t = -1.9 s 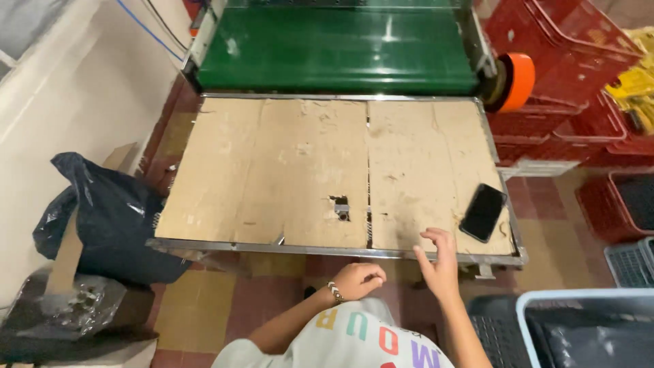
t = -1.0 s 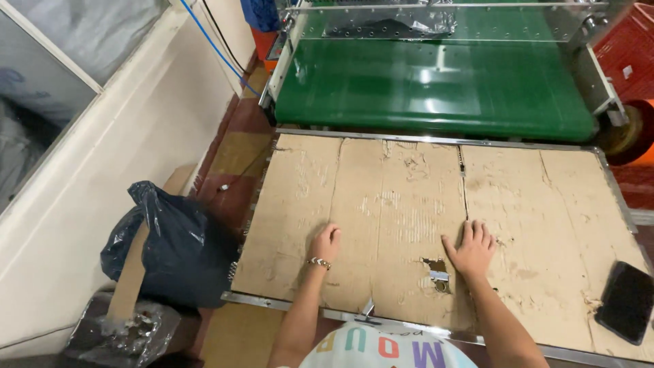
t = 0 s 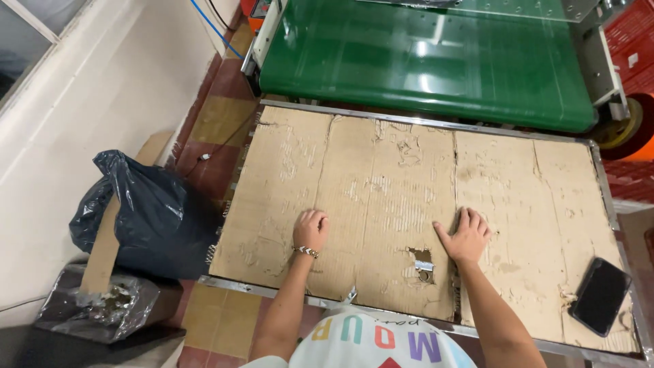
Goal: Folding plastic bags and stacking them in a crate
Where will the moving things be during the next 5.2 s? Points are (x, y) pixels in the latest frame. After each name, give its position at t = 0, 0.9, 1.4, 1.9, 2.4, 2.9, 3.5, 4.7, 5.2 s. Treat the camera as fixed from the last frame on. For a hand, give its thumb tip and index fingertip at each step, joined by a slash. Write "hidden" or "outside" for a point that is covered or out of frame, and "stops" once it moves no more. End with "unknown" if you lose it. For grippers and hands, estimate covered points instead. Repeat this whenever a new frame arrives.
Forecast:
bunch of black plastic bags: (414, 2) (414, 2) (414, 2) (414, 2) (414, 2) (414, 2) (395, 29) (385, 166) (367, 160)
left hand: (325, 218)/(325, 218) (327, 218)/(326, 218) (327, 219)/(326, 219) (335, 214)/(334, 213) (358, 164)/(357, 162) (363, 124)/(361, 128) (339, 119)/(349, 119) (320, 98)/(308, 77) (273, 213)/(265, 217)
right hand: (435, 224)/(463, 208) (433, 224)/(453, 207) (434, 224)/(448, 207) (433, 226)/(448, 209) (432, 226)/(448, 208) (430, 226)/(448, 207) (433, 226)/(449, 209) (490, 168)/(490, 168) (466, 245)/(471, 233)

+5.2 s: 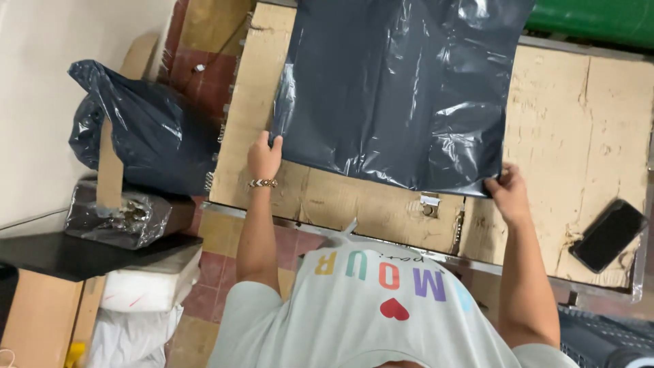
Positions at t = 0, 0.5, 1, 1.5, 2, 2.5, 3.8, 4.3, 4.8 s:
bunch of black plastic bags: (399, 90) (396, 121) (390, 126) (397, 124) (408, 120) (414, 118) (405, 124) (404, 144) (404, 146)
left hand: (279, 139)/(271, 144) (280, 179)/(270, 181) (279, 179)/(273, 183) (273, 181)/(269, 183) (265, 194)/(263, 187) (351, 211)/(352, 187) (388, 90)/(390, 60) (319, 89)/(321, 64) (344, 77)/(345, 54)
right hand: (488, 180)/(496, 167) (496, 209)/(497, 204) (502, 187)/(516, 181) (511, 204)/(515, 203) (493, 229)/(507, 213) (401, 227)/(406, 202) (498, 54)/(514, 49) (512, 109)/(509, 107) (469, 99)/(473, 80)

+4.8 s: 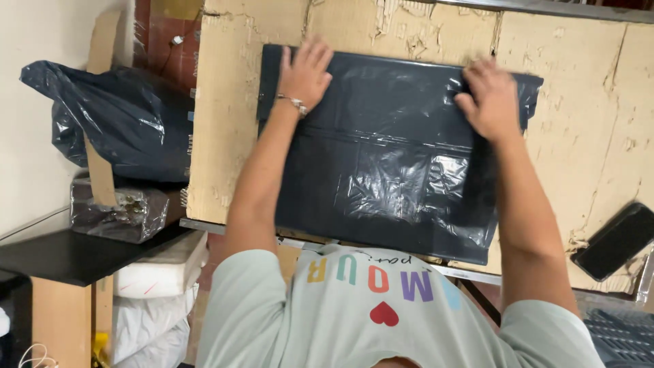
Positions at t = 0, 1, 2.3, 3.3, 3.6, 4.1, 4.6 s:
bunch of black plastic bags: (390, 153) (394, 163) (399, 165) (435, 179) (434, 181) (433, 179) (551, 339)
left hand: (320, 71)/(320, 44) (268, 178)/(269, 189) (320, 184)/(307, 146) (367, 154)/(359, 154) (369, 153)/(361, 154) (398, 134)/(392, 120) (520, 326)/(518, 316)
right hand: (467, 95)/(473, 70) (485, 202)/(485, 204) (449, 152)/(486, 127) (416, 226)/(417, 221) (422, 229)/(425, 227) (415, 233)/(428, 226) (541, 293)/(562, 280)

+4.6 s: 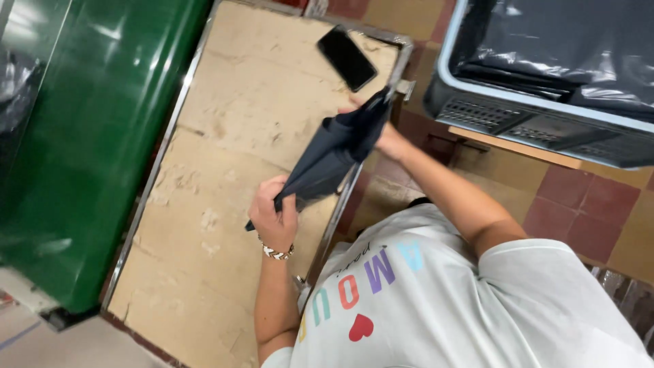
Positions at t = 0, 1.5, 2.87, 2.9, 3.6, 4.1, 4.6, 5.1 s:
bunch of black plastic bags: (329, 155) outside hidden hidden hidden hidden hidden hidden
left hand: (293, 185)/(286, 185) (408, 148)/(402, 137) (232, 275)/(231, 276) stops
right hand: (345, 133)/(351, 110) outside (269, 159)/(261, 138) stops

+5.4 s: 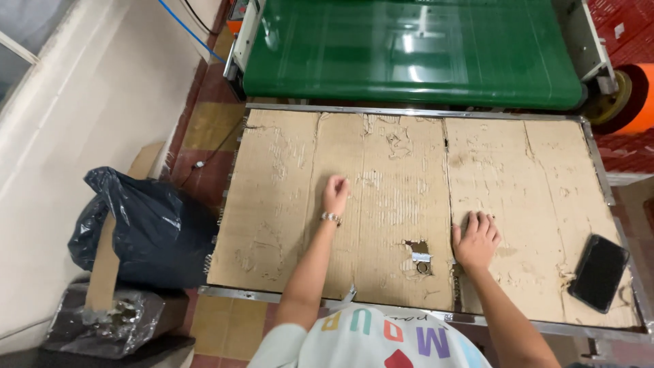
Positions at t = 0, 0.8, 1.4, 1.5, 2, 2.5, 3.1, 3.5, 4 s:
bunch of black plastic bags: outside outside (364, 79) (360, 92) (352, 189) (352, 207) (356, 213) (362, 208) (357, 189)
left hand: (346, 182)/(343, 179) (352, 102)/(357, 107) (354, 113)/(348, 118) (351, 120)/(346, 122) (340, 266)/(345, 285) (353, 273)/(354, 290) (305, 245)/(308, 240) (290, 243)/(291, 247) (274, 229)/(251, 224)
right hand: (454, 224)/(472, 211) (458, 221)/(473, 207) (449, 182)/(453, 177) (453, 161)/(442, 160) (441, 226)/(448, 222) (424, 267)/(438, 270) (427, 271)/(433, 271) (456, 276)/(460, 276) (433, 233)/(457, 230)

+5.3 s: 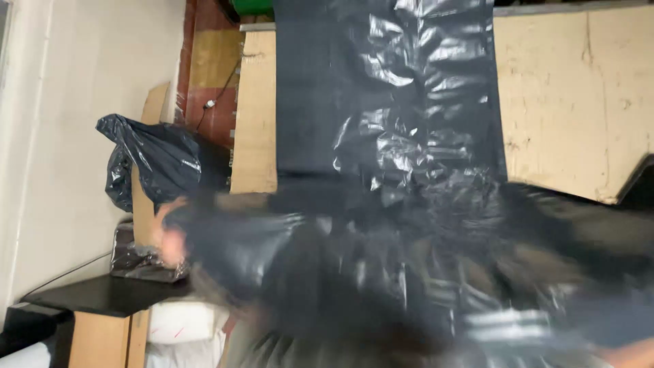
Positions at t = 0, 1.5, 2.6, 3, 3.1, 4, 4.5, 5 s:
bunch of black plastic bags: (393, 194) (387, 112) (386, 113) (389, 110) (391, 106) (396, 133) (397, 136) (389, 124)
left hand: (231, 128)/(227, 145) (375, 205)/(368, 176) (384, 100)/(383, 70) (382, 104)/(383, 74) (375, 100)/(377, 71) (283, 84)/(276, 69) (308, 77)/(303, 59) (283, 58)/(280, 57)
right hand: (632, 175)/(629, 182) (393, 215)/(394, 185) (467, 22)/(504, 4) (471, 23)/(490, 1) (478, 15)/outside (507, 89)/(485, 87) (472, 66)/(478, 48) (500, 47)/(499, 39)

